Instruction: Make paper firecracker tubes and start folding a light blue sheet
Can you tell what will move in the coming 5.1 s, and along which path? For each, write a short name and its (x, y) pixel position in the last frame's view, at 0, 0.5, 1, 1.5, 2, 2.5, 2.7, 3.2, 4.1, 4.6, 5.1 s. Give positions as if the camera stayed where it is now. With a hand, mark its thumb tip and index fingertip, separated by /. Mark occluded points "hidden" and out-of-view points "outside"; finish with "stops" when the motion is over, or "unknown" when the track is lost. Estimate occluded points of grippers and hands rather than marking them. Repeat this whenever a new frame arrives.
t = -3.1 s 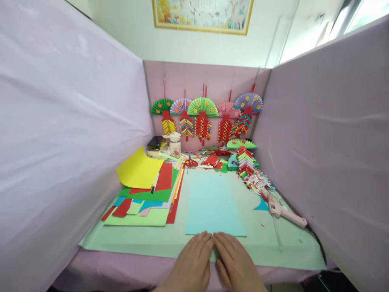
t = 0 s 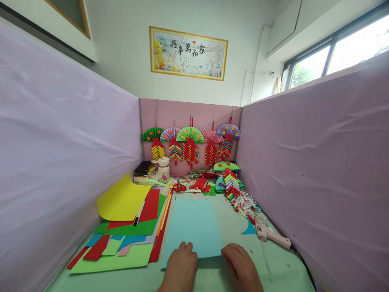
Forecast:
light blue paper sheet: (193, 227) (176, 216) (202, 239) (196, 244) (202, 236) (201, 234) stops
left hand: (188, 259)/(193, 265) (153, 235)/(151, 235) (181, 263)/(177, 261) (193, 276)/(186, 269) (192, 282)/(200, 270) (184, 276)/(190, 274) (182, 276)/(185, 278) (178, 269)/(175, 278) (178, 266)/(172, 274) (178, 267)/(172, 274) (189, 269)/(187, 267)
right hand: (229, 258)/(223, 253) (231, 274)/(227, 266) outside/(209, 290) outside/(213, 286) (235, 279)/(226, 276) (232, 274)/(226, 273) (231, 275)/(227, 274) (230, 266)/(232, 274) (232, 262)/(236, 272) stops

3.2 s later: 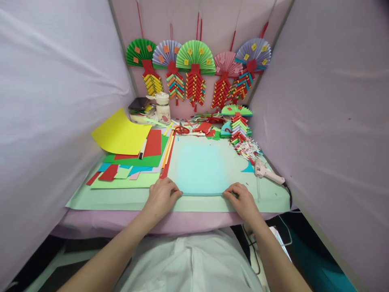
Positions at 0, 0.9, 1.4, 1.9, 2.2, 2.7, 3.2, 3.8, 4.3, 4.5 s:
left hand: (180, 191)/(178, 196) (180, 189)/(175, 193) (180, 189)/(175, 193) (190, 192)/(188, 190) (197, 190)/(196, 195) (194, 190)/(189, 194) (190, 189)/(182, 193) (183, 189)/(176, 193) stops
right hand: (225, 191)/(225, 196) (227, 189)/(229, 194) (226, 189)/(231, 195) (226, 190)/(232, 194) (224, 188)/(225, 189) (211, 191)/(217, 194) (214, 189)/(221, 194) (217, 189)/(227, 193) (223, 189)/(229, 193) (224, 189)/(230, 193)

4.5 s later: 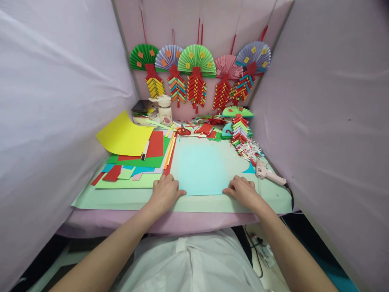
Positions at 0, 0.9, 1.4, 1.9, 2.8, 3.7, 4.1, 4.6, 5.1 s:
left hand: (184, 189)/(177, 193) (199, 208)/(205, 189) (210, 210)/(208, 193) (196, 210)/(195, 194) (182, 210)/(181, 194) (204, 218)/(209, 197) (207, 218)/(207, 200) (208, 215)/(207, 198) (216, 221)/(213, 197)
right hand: (225, 189)/(231, 193) (217, 206)/(210, 191) (212, 208)/(208, 191) (217, 207)/(215, 191) (232, 206)/(232, 193) (206, 215)/(203, 195) (215, 211)/(213, 192) (223, 207)/(223, 188) (214, 208)/(208, 194)

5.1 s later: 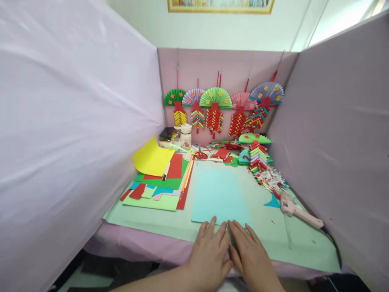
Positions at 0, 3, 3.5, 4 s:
left hand: (236, 260)/(233, 229) (218, 242)/(219, 229) (207, 256)/(201, 223) (205, 228)/(199, 224)

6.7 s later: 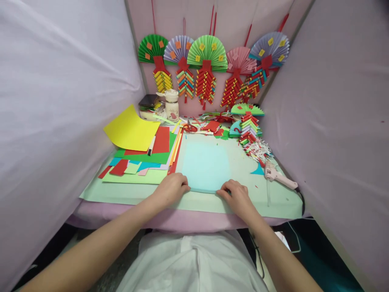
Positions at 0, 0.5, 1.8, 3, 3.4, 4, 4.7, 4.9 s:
left hand: (188, 186)/(186, 190) (188, 185)/(184, 186) (188, 184)/(181, 185) (187, 186)/(180, 187) (186, 184)/(179, 183) unknown
right hand: (219, 189)/(222, 195) (224, 187)/(228, 193) (226, 188)/(235, 193) (226, 188)/(235, 193) (226, 188)/(235, 193) (225, 188)/(234, 192) (229, 188)/(236, 192) (232, 185)/(235, 188)

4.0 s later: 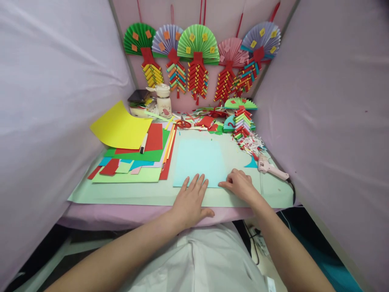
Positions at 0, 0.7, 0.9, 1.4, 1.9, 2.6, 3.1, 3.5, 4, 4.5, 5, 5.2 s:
right hand: (220, 182)/(228, 186) (223, 183)/(230, 186) (226, 180)/(228, 182) (213, 196)/(206, 186) (213, 197)/(208, 186) (212, 197)/(208, 185) (207, 197)/(203, 185) (224, 196)/(222, 185) (223, 196)/(222, 182) (216, 197)/(212, 186) (229, 197)/(228, 185) (232, 195)/(232, 182)

